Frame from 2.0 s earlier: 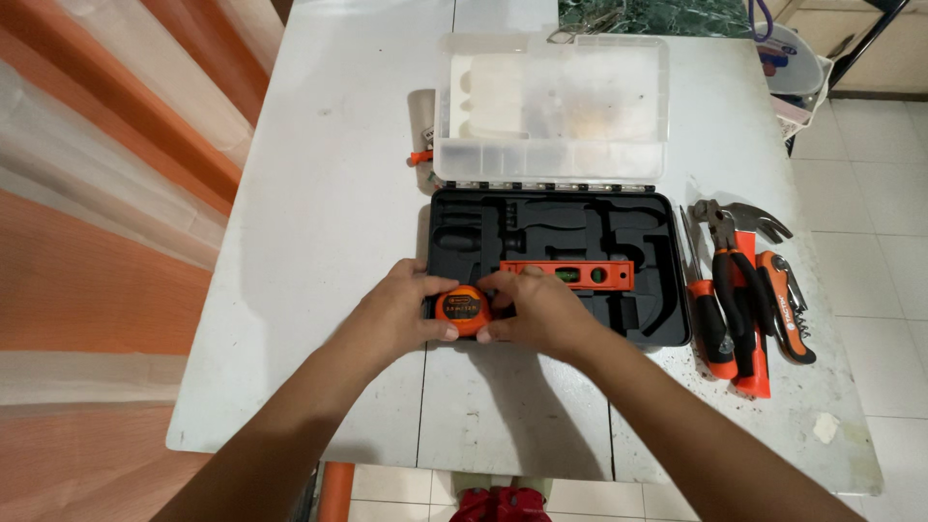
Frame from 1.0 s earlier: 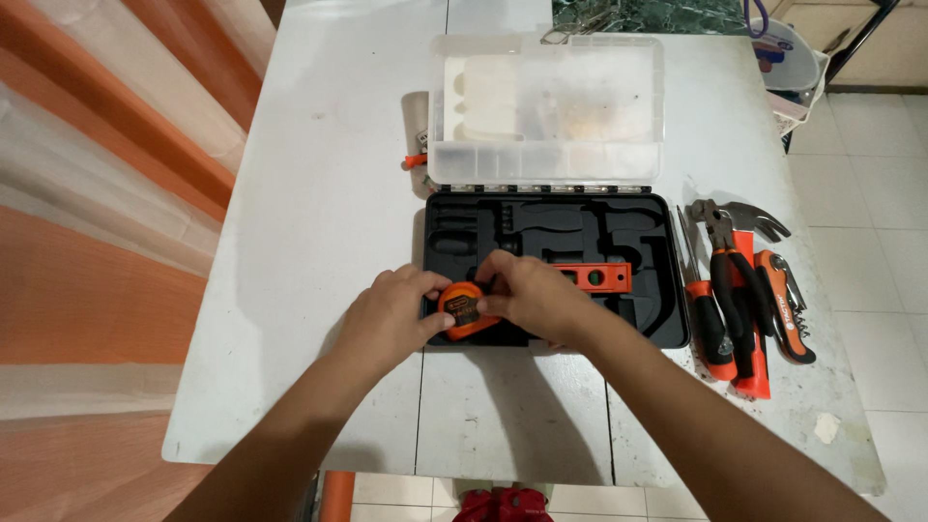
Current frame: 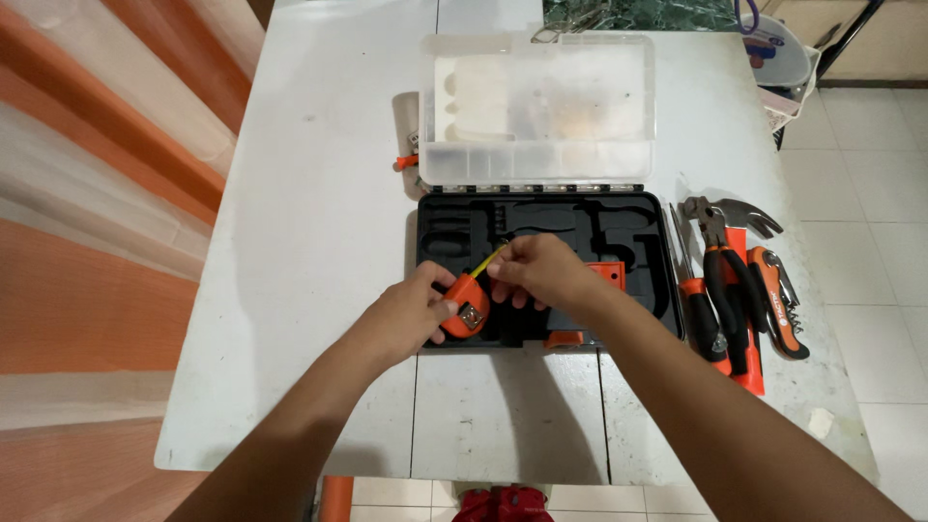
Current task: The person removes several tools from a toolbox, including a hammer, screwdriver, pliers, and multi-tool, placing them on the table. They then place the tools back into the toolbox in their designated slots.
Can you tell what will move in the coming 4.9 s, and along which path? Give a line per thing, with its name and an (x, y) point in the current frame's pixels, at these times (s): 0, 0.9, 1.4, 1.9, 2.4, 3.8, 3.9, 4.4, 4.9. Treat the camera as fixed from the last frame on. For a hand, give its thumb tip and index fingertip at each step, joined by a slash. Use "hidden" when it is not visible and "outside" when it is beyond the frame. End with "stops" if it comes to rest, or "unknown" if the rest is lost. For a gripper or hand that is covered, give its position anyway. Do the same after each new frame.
orange tape measure: (464, 309) (470, 308) (450, 317) (470, 310) (470, 306) (482, 315) stops
orange spirit level: (603, 276) (603, 276) (603, 276) (603, 276) (603, 276) (543, 277) (549, 278) (554, 278) (558, 276)
left hand: (454, 303)/(448, 286) (455, 297)/(445, 288) (456, 297)/(467, 289) (463, 315)/(470, 287) (460, 328)/(463, 297) (469, 345)/(484, 278) (458, 349)/(472, 289) (466, 342)/(487, 289) (466, 347)/(493, 286)
right hand: (493, 267)/(495, 274) (487, 293)/(489, 280) (517, 300)/(534, 312) (523, 299)/(524, 286) (531, 313)/(537, 293) (521, 296)/(529, 269) (524, 302)/(528, 266) (534, 275)/(527, 263) (553, 295)/(543, 255)

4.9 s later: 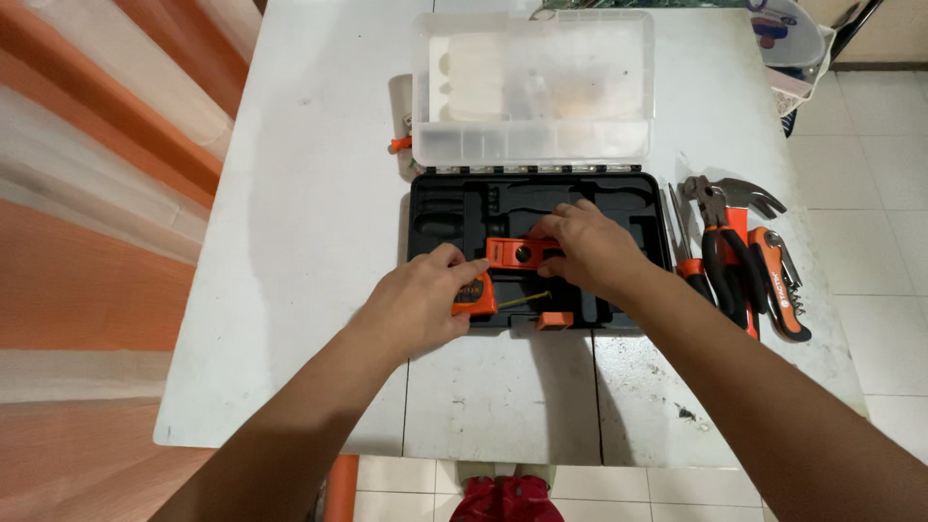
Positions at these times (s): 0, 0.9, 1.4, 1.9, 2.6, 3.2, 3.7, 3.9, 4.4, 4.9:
orange tape measure: (470, 293) (452, 272) (412, 252) (451, 300) (472, 282) (466, 279) (453, 299) (444, 296) (457, 296) (464, 296)
orange spirit level: (548, 254) (560, 257) (562, 237) (562, 253) (559, 243) (571, 224) (572, 234) (577, 225) (566, 233) (549, 259)
left hand: (455, 325)/(483, 265) (462, 299)/(445, 238) (423, 282)/(398, 233) (442, 329)/(462, 268) (500, 297)/(461, 269) (478, 305)/(451, 252) (444, 326)/(464, 271) (437, 325)/(450, 264) (451, 327)/(462, 268) (450, 319)/(479, 262)
right hand: (546, 274)/(537, 234) (559, 262)/(549, 236) (569, 238)/(561, 223) (566, 252)/(558, 237) (566, 246)/(563, 229) (575, 224)/(570, 215) (580, 235)/(575, 221) (582, 226)/(573, 209) (578, 231)/(568, 213) (546, 254)/(542, 234)

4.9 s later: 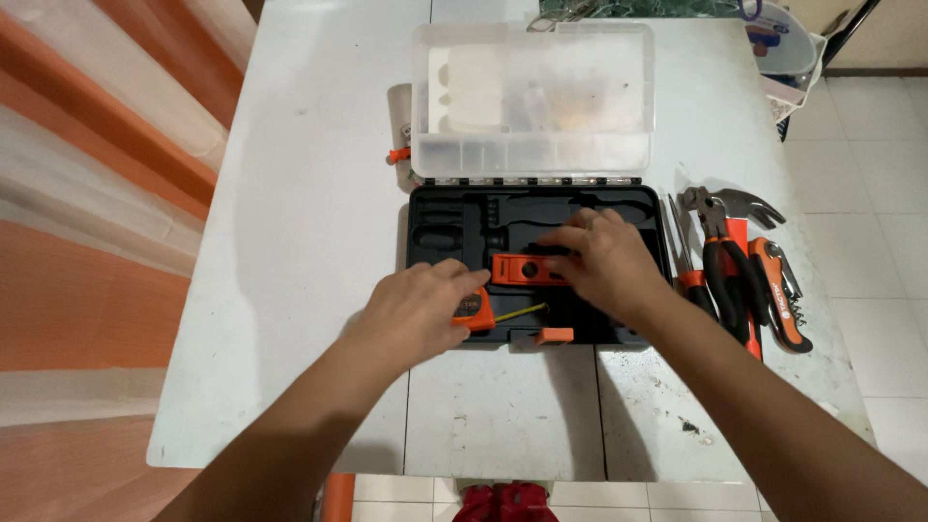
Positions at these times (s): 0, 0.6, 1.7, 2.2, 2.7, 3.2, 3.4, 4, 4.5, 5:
orange tape measure: (468, 309) (451, 310) (464, 310) (441, 306) (447, 303) (452, 308) (455, 306) (460, 307) (452, 305) (449, 288)
left hand: (455, 332)/(483, 275) (426, 343)/(426, 274) (471, 347)/(457, 282) (420, 345)/(439, 265) (429, 335)/(448, 256) (422, 323)/(429, 298) (426, 314)/(433, 294) (444, 338)/(428, 322) (451, 335)/(433, 282) (446, 304)/(436, 281)
right hand: (548, 266)/(543, 245) (473, 339)/(478, 288) (500, 322)/(477, 288) (475, 331)/(460, 286) (473, 322)/(474, 285) (482, 328)/(474, 298) (486, 320)/(481, 296) (477, 339)/(475, 294) (481, 333)/(467, 287) (466, 298)/(474, 275)

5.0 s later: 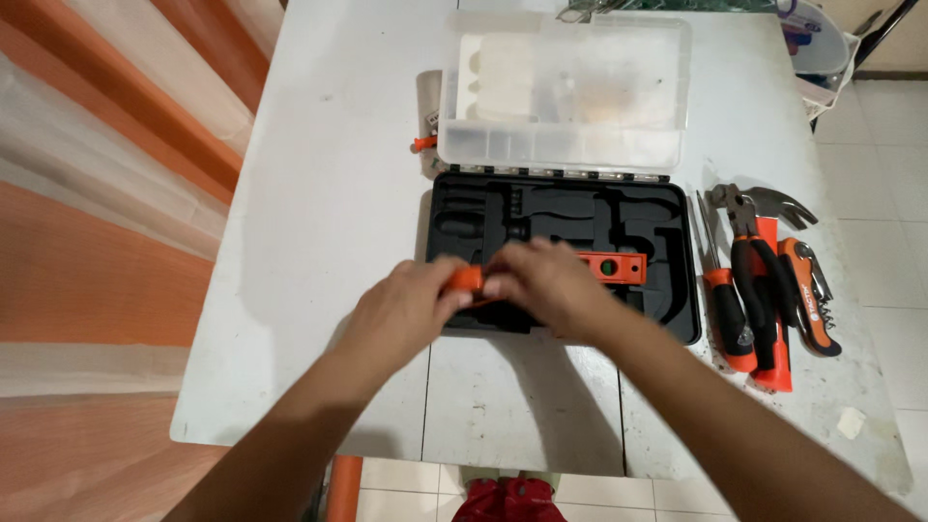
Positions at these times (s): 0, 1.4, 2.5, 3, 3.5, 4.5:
orange tape measure: (465, 283) (475, 301) (482, 302) (482, 295) (465, 303) (454, 303)
left hand: (463, 299)/(452, 275) (471, 285)/(466, 272) (474, 340)/(479, 276) (475, 334)/(479, 260) (437, 336)/(451, 288) (434, 340)/(434, 281)
right hand: (483, 293)/(492, 270) (512, 331)/(500, 276) (500, 335)/(502, 279) (500, 331)/(498, 271) (481, 343)/(489, 282) (509, 351)/(500, 269)

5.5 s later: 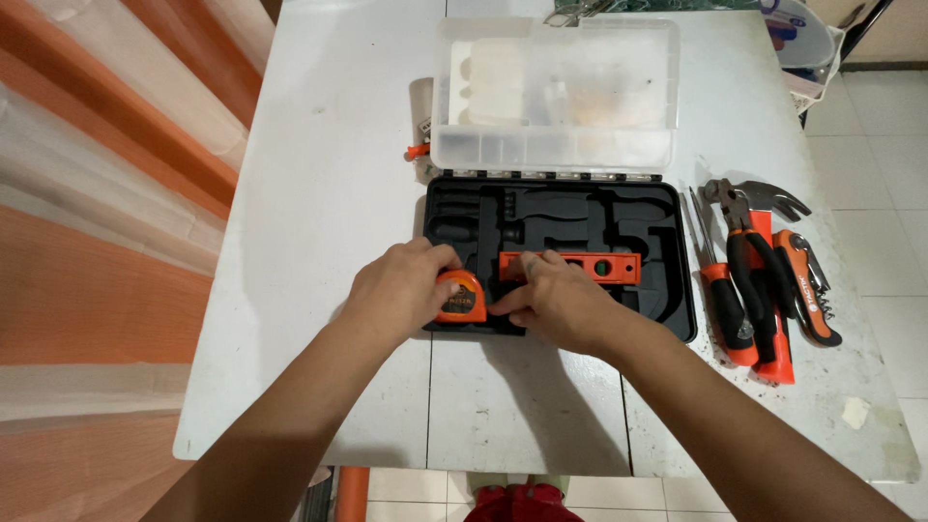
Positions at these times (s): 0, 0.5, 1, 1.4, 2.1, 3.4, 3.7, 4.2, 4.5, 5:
black-handled pliers: (745, 248) (745, 248) (745, 248) (745, 248) (753, 245) (665, 198) (641, 187) (684, 169) (681, 173) (565, 161)
left hand: (454, 291)/(452, 273) (461, 307)/(465, 261) (457, 303)/(480, 266) (471, 290)/(484, 253) (598, 250)/(622, 219) (480, 179)/(495, 155) (460, 177)/(476, 157) (465, 172)/(479, 153) (483, 180)/(497, 158) (522, 164)/(504, 164)
right hand: (517, 326)/(498, 313) (512, 322)/(500, 281) (555, 281)/(544, 250) (570, 300)/(543, 255) (692, 246)/(702, 216) (653, 234)/(649, 185) (640, 224)/(627, 173) (668, 199)/(675, 146) (668, 205)/(668, 151) (564, 206)/(565, 158)

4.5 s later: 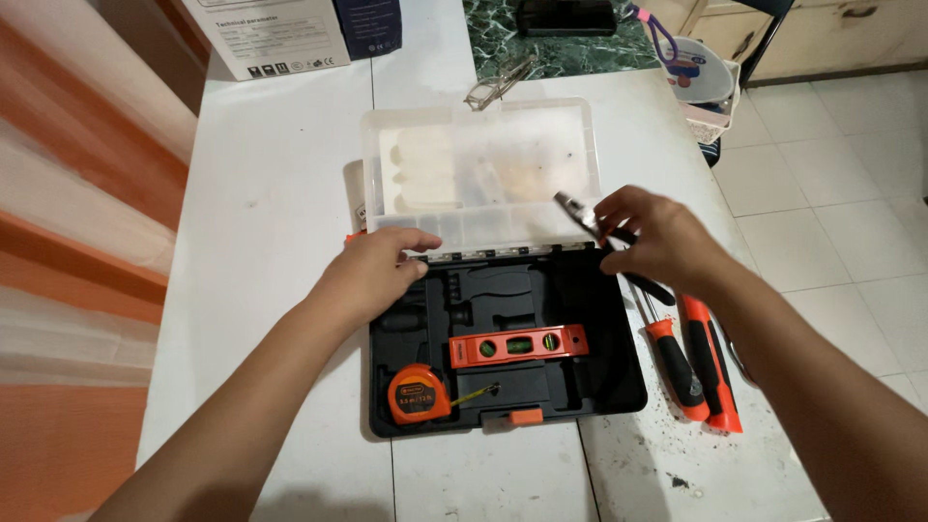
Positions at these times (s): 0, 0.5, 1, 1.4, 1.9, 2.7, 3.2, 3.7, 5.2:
black-handled pliers: (612, 244) (499, 249) (504, 266) (522, 277) (547, 275) (541, 274) stops
left hand: (422, 271)/(435, 244) (460, 247)/(444, 242) (502, 304)/(497, 249) (499, 308)/(524, 252) (518, 301)/(549, 255) (494, 307)/(512, 258) (486, 302)/(506, 266) (496, 308)/(514, 261) (434, 250)/(453, 237)
right hand: (606, 270)/(597, 216) (507, 285)/(501, 238) (509, 252)/(521, 262) (572, 278)/(570, 287) (631, 267)/(628, 263) (603, 281)/(607, 264) (597, 274)/(607, 266) (619, 269)/(614, 256) (685, 288)/(706, 265)

